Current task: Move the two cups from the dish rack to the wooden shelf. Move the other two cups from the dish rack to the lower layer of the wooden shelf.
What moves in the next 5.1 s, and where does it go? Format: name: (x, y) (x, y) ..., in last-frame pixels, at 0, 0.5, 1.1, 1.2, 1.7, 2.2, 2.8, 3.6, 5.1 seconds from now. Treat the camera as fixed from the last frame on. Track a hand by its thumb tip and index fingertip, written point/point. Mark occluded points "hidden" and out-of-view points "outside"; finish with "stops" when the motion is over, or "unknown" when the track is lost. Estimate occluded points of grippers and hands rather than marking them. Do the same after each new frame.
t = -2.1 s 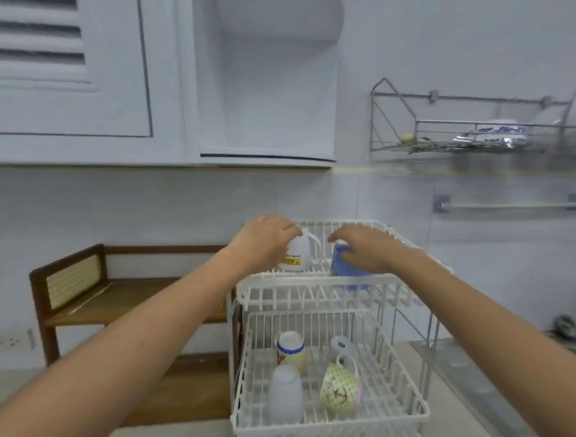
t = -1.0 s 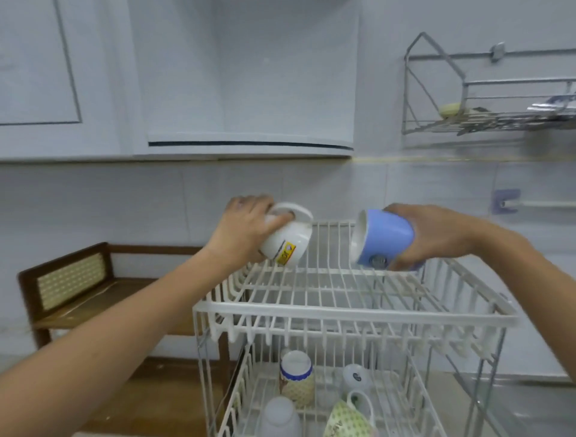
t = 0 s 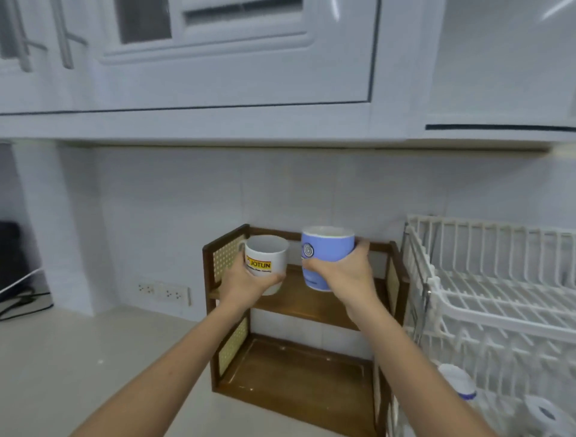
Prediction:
large white Jotun mug: (265, 262) (259, 262) (255, 258) stops
blue cartoon face mug: (326, 257) (304, 270) (302, 265) stops
small white Jotun cup: (440, 432) (440, 432) (440, 432) (440, 432) (440, 432) (431, 425) outside (254, 373) (256, 353)
green patterned cup: outside outside outside outside outside outside outside (309, 393) (300, 364)
left hand: (283, 276)/(255, 254) (271, 269)/(246, 255) (252, 261)/(225, 244) (259, 284)/(242, 260) outside outside outside (265, 391)/(239, 360) outside
right hand: (301, 264)/(339, 243) (284, 278)/(318, 260) (288, 277)/(311, 259) (289, 306)/(308, 278) outside outside/(532, 433) outside (285, 407)/(320, 373) outside/(407, 427)

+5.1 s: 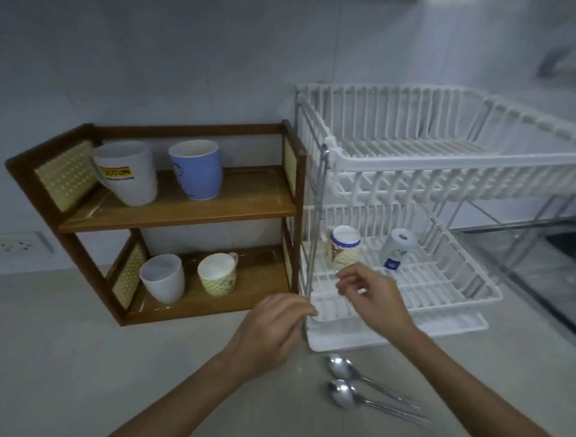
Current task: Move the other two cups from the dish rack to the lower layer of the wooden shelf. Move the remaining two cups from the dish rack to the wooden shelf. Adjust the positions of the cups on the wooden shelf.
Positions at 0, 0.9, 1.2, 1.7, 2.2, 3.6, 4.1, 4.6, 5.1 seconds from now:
cream Paris cup with blue base: (345, 247) (345, 247) (341, 244) (418, 277) (251, 306) (252, 254) (273, 268) (279, 271) (260, 267)
slim white mug with red and blue logo: (396, 249) (396, 249) (409, 241) (455, 252) (368, 287) (256, 168) stops
left hand: (299, 320)/(311, 312) (339, 256)/(368, 244) (346, 249)/(361, 244) (436, 314)/(410, 251) (276, 323)/(235, 286) (268, 258)/(232, 240) (287, 277)/(252, 260) (290, 285)/(261, 265) (185, 177)/(189, 160)
right hand: (345, 289)/(336, 280) (429, 256)/(388, 250) (414, 255)/(398, 245) (444, 266)/(455, 231) (353, 324)/(364, 242) (264, 368)/(270, 338) (256, 373)/(270, 335) (266, 375)/(280, 339) (232, 260)/(228, 244)

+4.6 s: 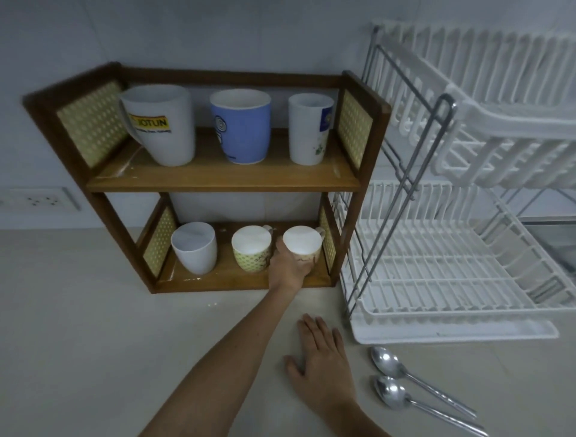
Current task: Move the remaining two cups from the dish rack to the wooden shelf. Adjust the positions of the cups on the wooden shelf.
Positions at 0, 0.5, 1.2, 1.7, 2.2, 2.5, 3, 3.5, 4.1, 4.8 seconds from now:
large white Jotun mug: (162, 125) (162, 125) (148, 112) (136, 115) (128, 108) stops
blue cartoon face mug: (241, 126) (241, 126) (227, 113) (229, 121) (231, 119) (231, 122) (235, 120) (224, 114) stops
small white Jotun cup: (195, 248) (195, 248) (195, 248) (195, 248) (195, 248) (195, 248) (195, 248) (195, 248) (185, 244) (182, 243)
green patterned cup: (252, 248) (252, 248) (252, 248) (252, 248) (252, 248) (252, 248) (252, 248) (252, 248) (241, 243) (239, 241)
cream Paris cup with blue base: (302, 246) (288, 244) stops
slim white mug with red and blue logo: (310, 129) (310, 129) (310, 129) (310, 129) (298, 117) (304, 113) (309, 117) (305, 116) stops
left hand: (315, 262)/(282, 238) (205, 127)/(208, 104) (166, 110)/(151, 53) (152, 99)/(129, 61) (233, 90)/(209, 53) (247, 109)/(226, 85) (249, 109)/(233, 77) (186, 259)/(215, 239) (198, 244)/(187, 211) (185, 248)/(187, 210)
right hand: (287, 357)/(301, 319) (260, 236)/(256, 216) (194, 98)/(223, 87) (211, 112)/(202, 71) (281, 103)/(304, 94) (318, 103)/(284, 89) (298, 104)/(288, 89) (245, 245)/(252, 241) (235, 251)/(228, 224) (242, 248)/(220, 221)

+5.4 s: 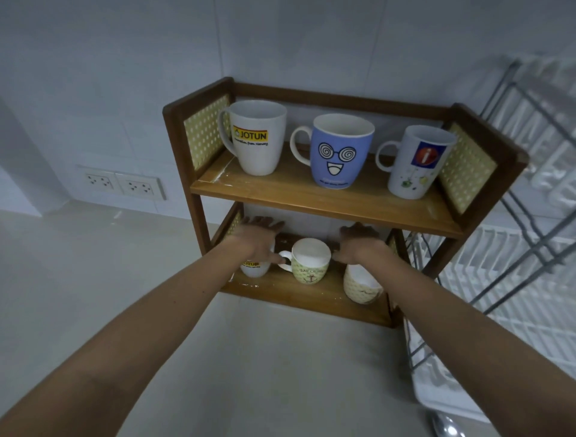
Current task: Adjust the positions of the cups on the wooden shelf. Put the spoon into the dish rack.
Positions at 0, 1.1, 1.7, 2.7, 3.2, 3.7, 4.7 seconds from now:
small white Jotun cup: (256, 262) (256, 250) (262, 264) (248, 249) stops
green patterned cup: (310, 261) (313, 270) (313, 271) (298, 260) stops
metal spoon: hidden hidden hidden hidden outside outside (514, 336)
metal spoon: hidden hidden hidden hidden outside outside (480, 336)
left hand: (284, 260)/(284, 220) (320, 273)/(317, 241) (276, 263)/(272, 227) (312, 355)/(322, 330) outside outside (480, 336)/(482, 336)
right hand: (333, 256)/(343, 238) (351, 279)/(357, 255) (313, 278)/(321, 241) (366, 365)/(359, 348) outside outside (506, 340)/(511, 337)

